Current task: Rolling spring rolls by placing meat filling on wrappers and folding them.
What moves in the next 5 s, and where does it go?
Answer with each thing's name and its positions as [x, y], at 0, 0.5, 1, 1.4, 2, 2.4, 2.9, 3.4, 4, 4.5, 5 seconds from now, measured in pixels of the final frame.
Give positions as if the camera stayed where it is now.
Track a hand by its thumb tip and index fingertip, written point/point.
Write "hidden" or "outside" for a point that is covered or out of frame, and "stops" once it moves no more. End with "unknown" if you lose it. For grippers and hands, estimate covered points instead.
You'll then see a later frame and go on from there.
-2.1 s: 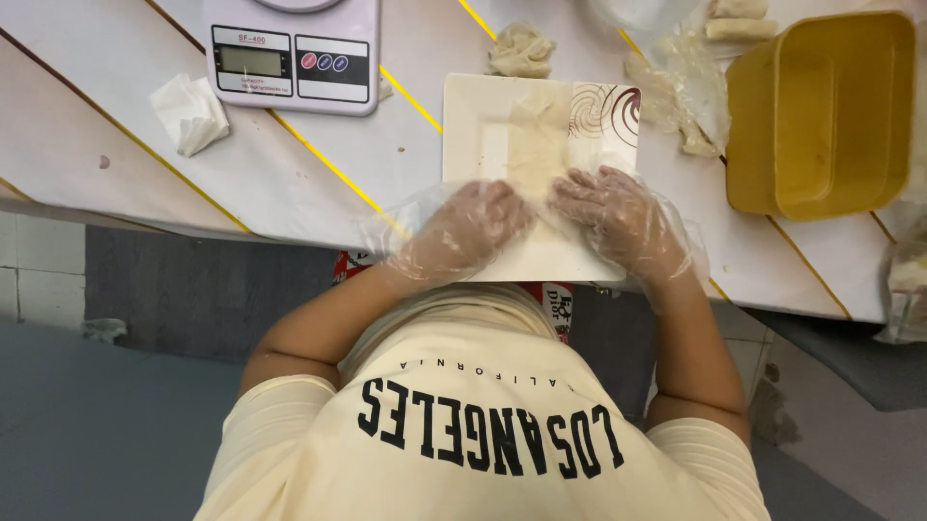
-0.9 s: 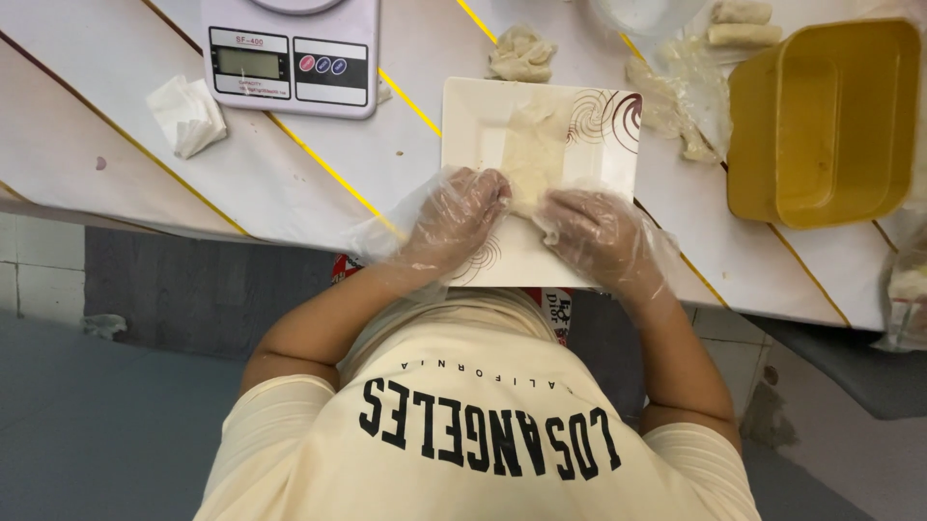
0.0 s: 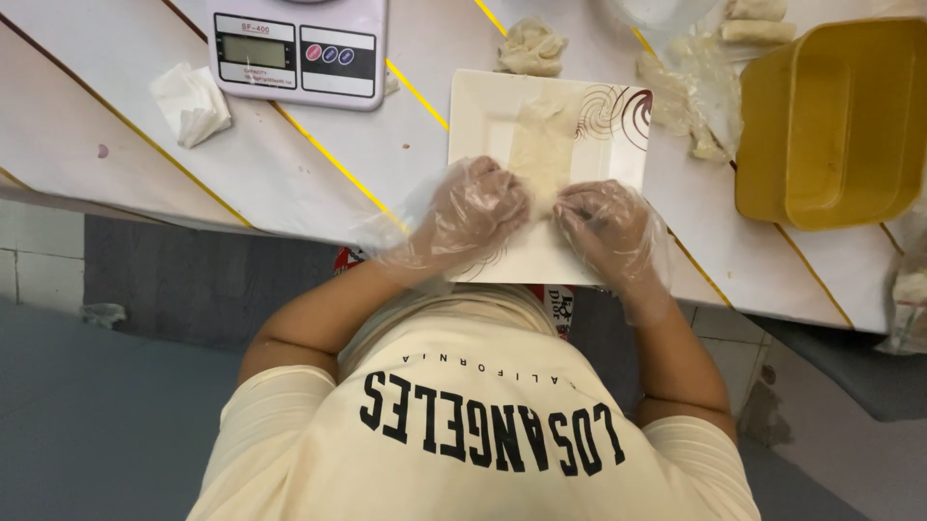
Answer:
left hand: [511, 218]/[516, 204] [525, 202]/[522, 182] [515, 220]/[523, 220] [509, 210]/[514, 210] [507, 197]/[504, 210] [511, 196]/[510, 201] [514, 201]/[514, 203] [512, 188]/[514, 195] [515, 175]/[516, 182] [522, 175]/[520, 184] [529, 193]/[518, 205]
right hand: [553, 210]/[561, 213] [549, 203]/[565, 206] [550, 197]/[567, 188] [574, 205]/[582, 205] [553, 200]/[560, 206] [548, 202]/[550, 205] [558, 209]/[557, 201] [538, 196]/[545, 191] [547, 181]/[550, 186] [559, 177]/[558, 186] [562, 194]/[560, 198]

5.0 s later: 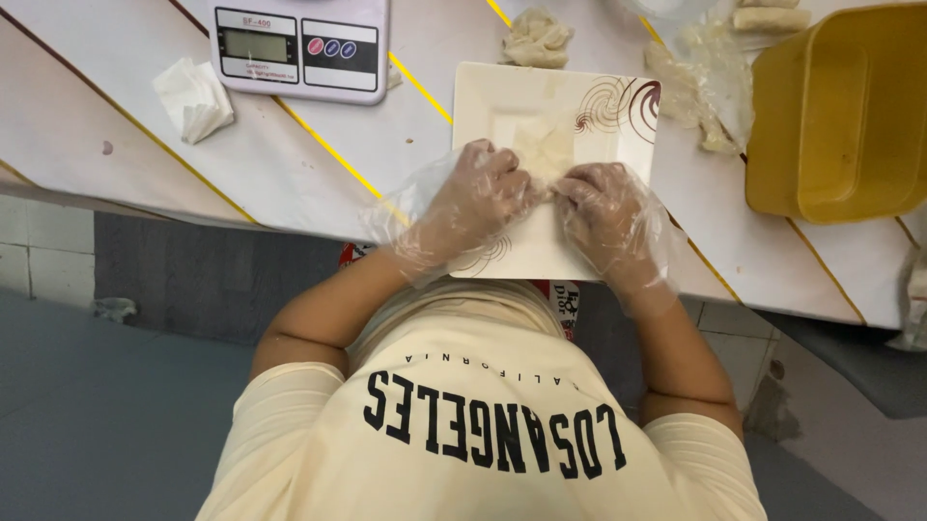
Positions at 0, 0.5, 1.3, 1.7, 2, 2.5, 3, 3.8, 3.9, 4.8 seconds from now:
left hand: [531, 190]/[521, 203] [532, 189]/[524, 199] [520, 172]/[516, 182] [523, 171]/[523, 178] [531, 175]/[522, 184] [530, 182]/[517, 188] [525, 177]/[522, 180] [509, 166]/[519, 174] [503, 171]/[516, 176] [529, 165]/[524, 173]
right hand: [566, 191]/[563, 194] [557, 187]/[555, 193] [559, 173]/[567, 175] [557, 177]/[553, 174] [557, 176]/[556, 175] [545, 191]/[549, 189] [564, 158]/[572, 157] [562, 169]/[561, 170] [559, 175]/[558, 175] [552, 172]/[552, 174]

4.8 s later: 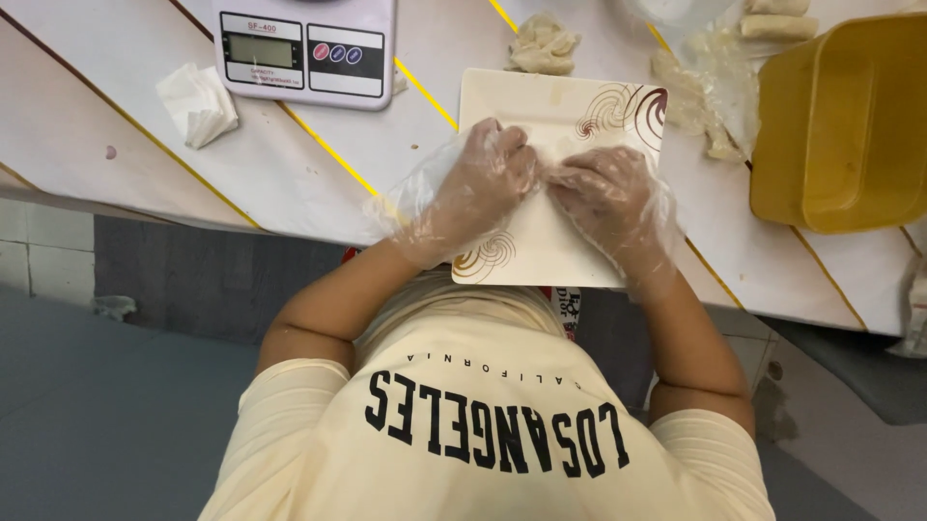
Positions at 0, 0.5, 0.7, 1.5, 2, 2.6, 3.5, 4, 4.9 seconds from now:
left hand: [535, 172]/[530, 180] [528, 163]/[535, 171] [538, 161]/[533, 164] [548, 193]/[566, 154] [555, 189]/[570, 148] [551, 184]/[564, 149] [550, 185]/[564, 151] [551, 193]/[559, 173] [546, 188]/[550, 160]
right hand: [558, 179]/[558, 182] [561, 166]/[563, 153] [560, 168]/[562, 163] [571, 170]/[600, 165] [560, 168]/[580, 167] [563, 170]/[568, 164] [556, 177]/[565, 166] [563, 188]/[576, 165] [555, 185]/[565, 172]

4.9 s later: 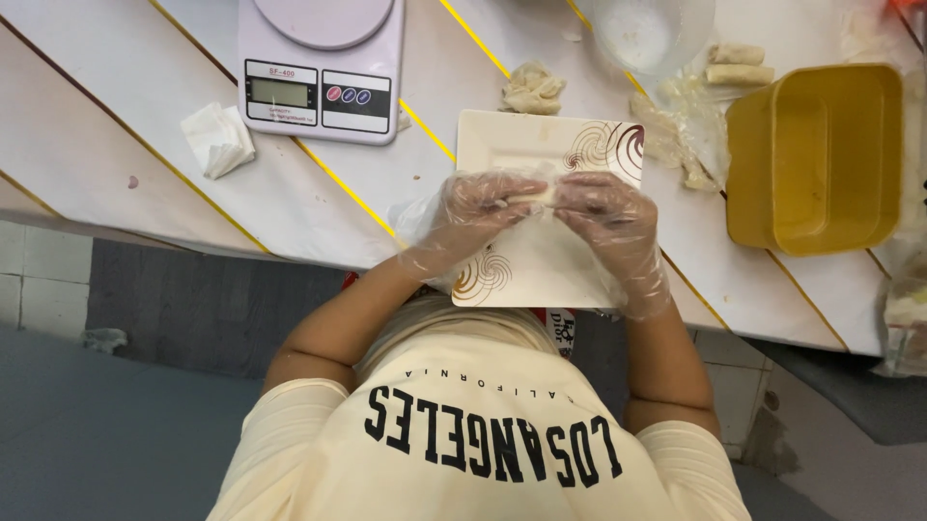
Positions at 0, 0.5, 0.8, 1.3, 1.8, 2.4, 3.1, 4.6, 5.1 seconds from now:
pale spring roll in thin wrapper: [536, 197] [544, 195] [541, 195] [537, 195] [535, 195] [541, 194] outside hidden outside
left hand: [540, 210]/[543, 185] [536, 206]/[542, 186] [537, 210]/[539, 190] [536, 208]/[540, 185] [531, 206]/[534, 182] [537, 199]/[537, 175] [482, 52]/[482, 15] outside outside
right hand: [548, 207]/[557, 195] [559, 199]/[565, 190] [547, 203]/[555, 194] [547, 197]/[552, 189] [542, 198]/[549, 186] [550, 195]/[554, 186] outside outside outside

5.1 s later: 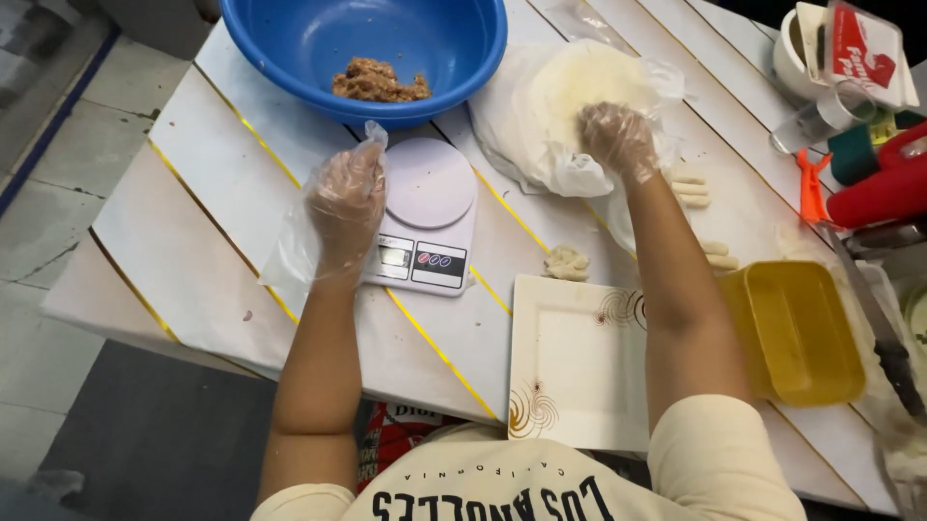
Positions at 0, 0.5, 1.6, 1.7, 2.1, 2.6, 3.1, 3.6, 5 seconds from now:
round thin pastry wrapper: [594, 94] [593, 171] [598, 351] [587, 348] [573, 338] [594, 355] [586, 354] [556, 344] [556, 344]
left hand: [375, 151]/[378, 154] [477, 222]/[477, 181] [534, 318]/[537, 290] [532, 325]/[537, 283] [536, 316]/[533, 270] [608, 354]/[619, 303] [553, 332]/[551, 324] [529, 290]/[537, 270] [538, 290]/[543, 273]
right hand: [588, 120]/[591, 126] [660, 167]/[657, 156] [666, 339]/[670, 327] [644, 350]/[658, 330] [624, 347]/[639, 335] [650, 351]/[648, 350] [645, 332]/[652, 318] [778, 322]/[779, 321] [739, 368]/[745, 352]

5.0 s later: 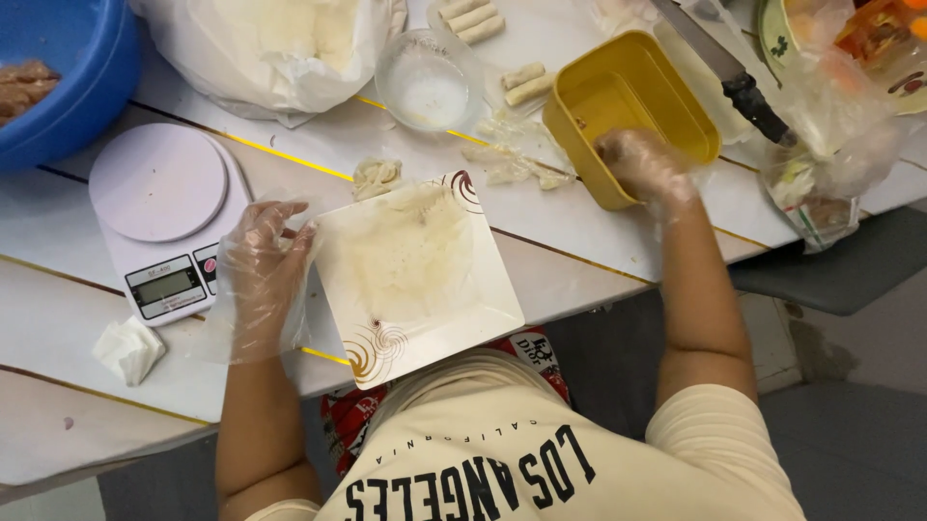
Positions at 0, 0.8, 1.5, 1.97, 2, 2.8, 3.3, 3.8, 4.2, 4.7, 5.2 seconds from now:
blue plastic basin of meat filling: [29, 69] [29, 69] [29, 69] [29, 69] [29, 69] outside outside hidden hidden hidden hidden
left hand: [313, 224]/[306, 205] [306, 223]/[304, 204] [305, 223]/[304, 204] [196, 176]/[163, 147] [155, 167]/[112, 137] outside [91, 355]/[87, 358] outside/[5, 417] outside outside outside
right hand: [593, 177]/[596, 158] [599, 119]/[598, 112] [596, 112]/[596, 101] [622, 76]/[625, 63] [620, 78]/[622, 63] [394, 157]/[388, 143] outside outside outside outside outside

